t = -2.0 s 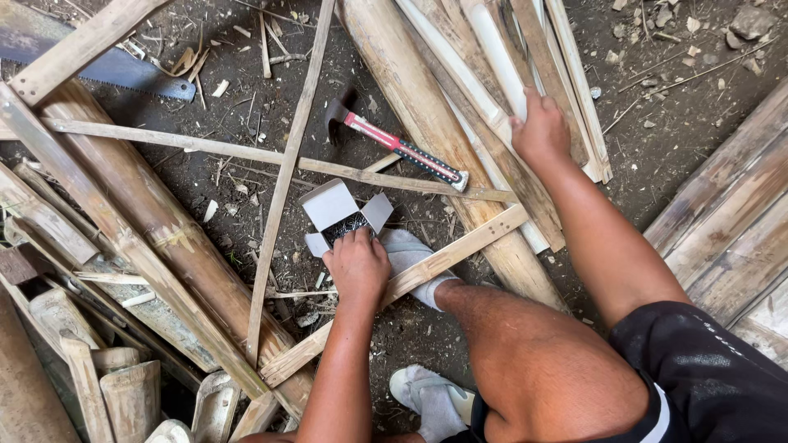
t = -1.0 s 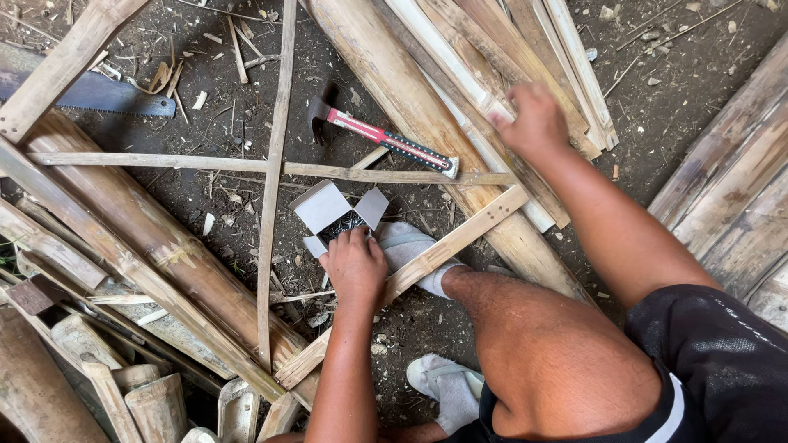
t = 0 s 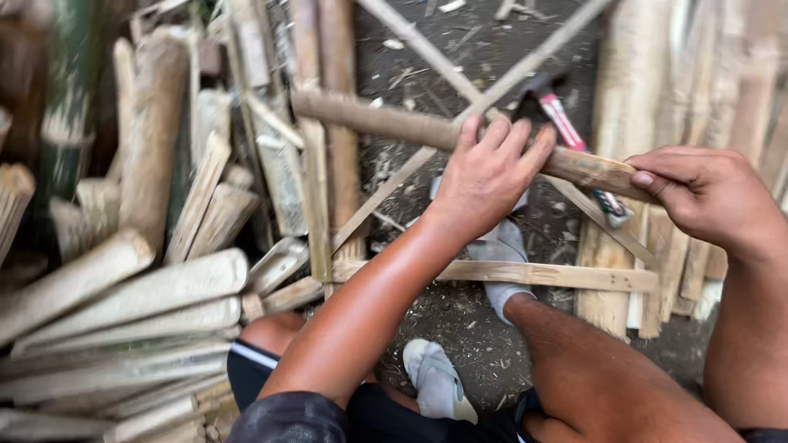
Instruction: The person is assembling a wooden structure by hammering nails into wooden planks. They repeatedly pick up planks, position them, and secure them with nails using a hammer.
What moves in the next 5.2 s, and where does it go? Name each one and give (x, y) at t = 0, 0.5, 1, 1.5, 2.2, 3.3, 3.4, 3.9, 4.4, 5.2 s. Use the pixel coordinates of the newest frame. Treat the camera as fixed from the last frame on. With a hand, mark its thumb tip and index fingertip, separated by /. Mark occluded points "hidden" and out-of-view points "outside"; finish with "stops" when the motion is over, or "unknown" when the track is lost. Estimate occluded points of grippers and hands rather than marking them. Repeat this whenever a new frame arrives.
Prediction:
red-handled claw hammer: (571, 138) (571, 138) (586, 144) (599, 141) (572, 144) (554, 129) (553, 153) (549, 159) (527, 117) (542, 119)
wide tan bamboo slat: (474, 140) (370, 110) (356, 99) (357, 97) (360, 101) (327, 87) stops
left hand: (522, 159)/(547, 122) (386, 155)/(352, 127) (365, 145)/(348, 118) (365, 129)/(339, 127) (373, 135)/(339, 126) (446, 164)/(449, 163) (491, 207)/(493, 206) (497, 218)/(498, 219) (496, 190)/(496, 182) (508, 158)/(510, 142)
right hand: (638, 177)/(633, 163) (576, 169)/(582, 145) (589, 182)/(614, 172) (609, 174)/(623, 173) (572, 190)/(571, 180) (538, 202)/(550, 170) (538, 209)/(540, 187) (537, 213)/(534, 212) (557, 179)/(556, 175) (572, 191)/(569, 164)

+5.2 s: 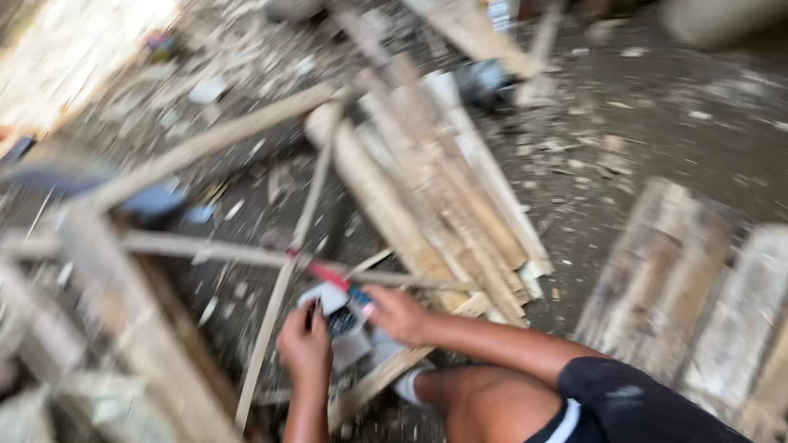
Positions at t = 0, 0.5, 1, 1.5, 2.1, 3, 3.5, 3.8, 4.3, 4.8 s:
red-handled claw hammer: (325, 273) (249, 237) (162, 225) (165, 225) (230, 239) (157, 229) (199, 205) (181, 194) (173, 224) (217, 217)
left hand: (319, 308)/(316, 296) (105, 250)/(93, 244) (112, 220)/(105, 216) (118, 221)/(111, 219) (145, 258)/(110, 269) (148, 254)/(122, 267) (143, 257)/(114, 268) (146, 258)/(117, 268) (150, 260)/(120, 268) (196, 289)/(174, 283)
right hand: (366, 308)/(360, 291) (291, 281)/(291, 265) (212, 267)/(221, 260) (203, 264)/(225, 259) (264, 280)/(277, 286) (203, 270)/(226, 269) (204, 266)/(218, 259) (204, 251)/(222, 250) (213, 255)/(237, 249) (250, 249)/(265, 254)

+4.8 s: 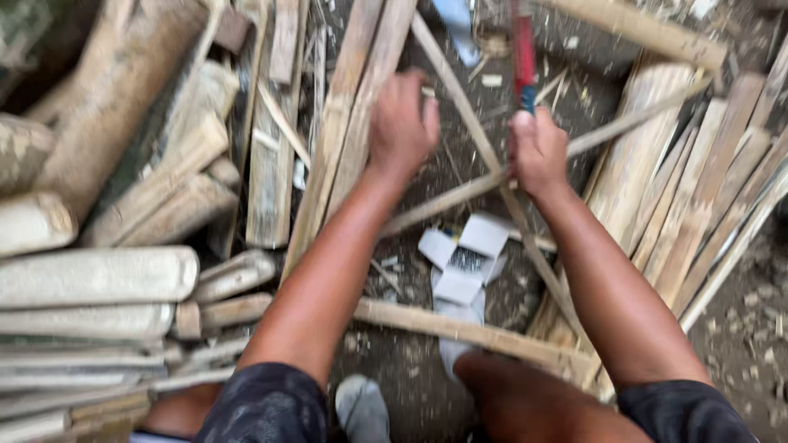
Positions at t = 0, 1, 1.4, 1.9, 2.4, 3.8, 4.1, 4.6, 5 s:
red-handled claw hammer: (524, 52) (513, 236) (448, 289) (432, 285) (408, 306) (417, 285) (415, 285) (409, 296) (405, 290)
left hand: (433, 103)/(422, 78) (468, 278)/(471, 259) (328, 331)/(323, 319) (332, 311)/(325, 306) (330, 309)/(312, 306) (343, 310)/(311, 304) stops
right hand: (521, 113)/(516, 128) (501, 267)/(505, 271) (449, 309)/(460, 303) (433, 306)/(442, 299) (404, 325)/(412, 326) (422, 302)/(437, 298) (418, 304)/(433, 297) stops

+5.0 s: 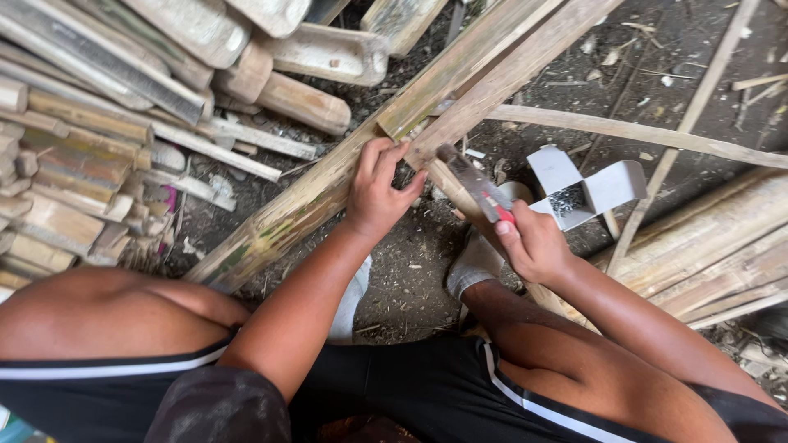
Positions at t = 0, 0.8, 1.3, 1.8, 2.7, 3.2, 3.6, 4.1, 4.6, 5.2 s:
red-handled claw hammer: (490, 201) (499, 265) (488, 190) (539, 307) (624, 237) (656, 242) stops
narrow tan bamboo slat: hidden hidden hidden hidden hidden (681, 274) (634, 287) (706, 328) outside (688, 38)
left hand: (423, 174)/(404, 145) (417, 179)/(402, 147) (415, 178)/(400, 145) (414, 176)/(398, 141) (480, 156)/(492, 143) (552, 229)/(557, 216) (557, 235)/(557, 222) (589, 270)/(589, 250) (653, 123)/(685, 102) (534, 92)/(540, 64)
right hand: (502, 222)/(512, 224) (499, 259)/(498, 245) (501, 215)/(501, 204) (525, 259)/(508, 250) (605, 257)/(603, 250) (646, 277)/(647, 275) (618, 293)/(618, 284) (735, 332)/(738, 308) outside (630, 52)/(618, 49)

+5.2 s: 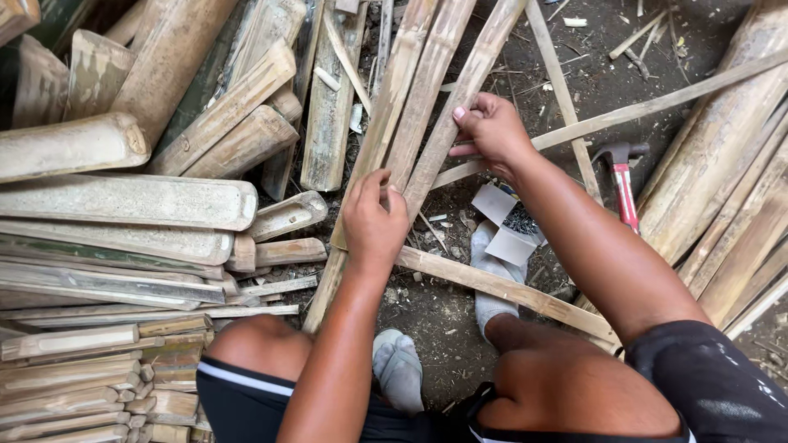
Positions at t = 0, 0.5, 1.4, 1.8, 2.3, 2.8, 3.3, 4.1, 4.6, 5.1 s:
red-handled claw hammer: (627, 203) (627, 203) (637, 187) (631, 175) (631, 191) (692, 145) outside outside (590, 4) outside
narrow tan bamboo slat: (468, 86) (453, 112) (442, 55) stops
left hand: (390, 190)/(384, 172) (344, 199)/(341, 185) (540, 223)/(538, 223) (534, 206)/(534, 209) (565, 139)/(556, 136) outside outside outside outside outside
right hand: (454, 109)/(450, 110) (444, 106)/(443, 106) (627, 216)/(632, 207) (624, 205)/(650, 206) (628, 232)/(661, 234) (666, 203)/(660, 200) (613, 6)/(602, 26) (590, 17)/(580, 58) (577, 79)/(557, 104) outside

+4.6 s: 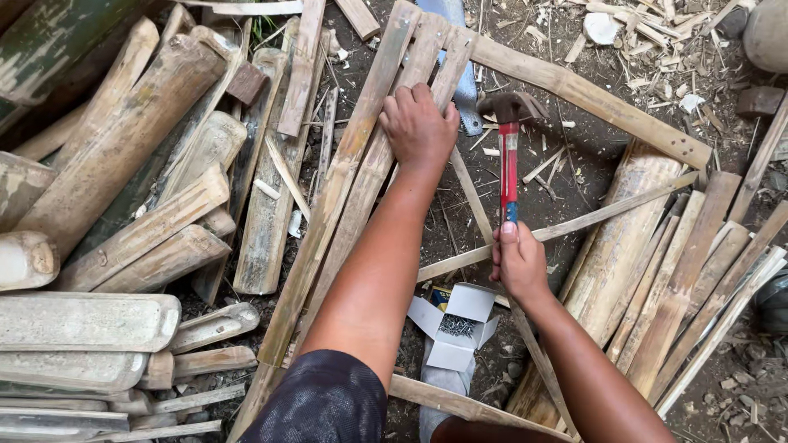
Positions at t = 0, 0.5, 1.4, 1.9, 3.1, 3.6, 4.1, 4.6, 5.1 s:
red-handled claw hammer: (508, 166) (509, 89) (492, 82) (529, 83) (544, 285) (477, 353) (464, 353) (472, 399) (446, 361)
left hand: (451, 106)/(423, 95) (449, 105)/(423, 98) (444, 105)/(417, 93) (442, 99)/(419, 84) (499, 300)/(498, 295) (384, 388)/(387, 373) (361, 369)/(350, 365) (369, 370)/(353, 366) (370, 366)/(356, 361)
right hand: (508, 223)/(496, 239) (498, 154)/(498, 166) (494, 151)/(498, 169) (501, 142)/(498, 156) (532, 317)/(533, 323) (489, 376)/(495, 370) (481, 379)/(488, 372) (483, 400)/(474, 386) (466, 377)/(475, 369)

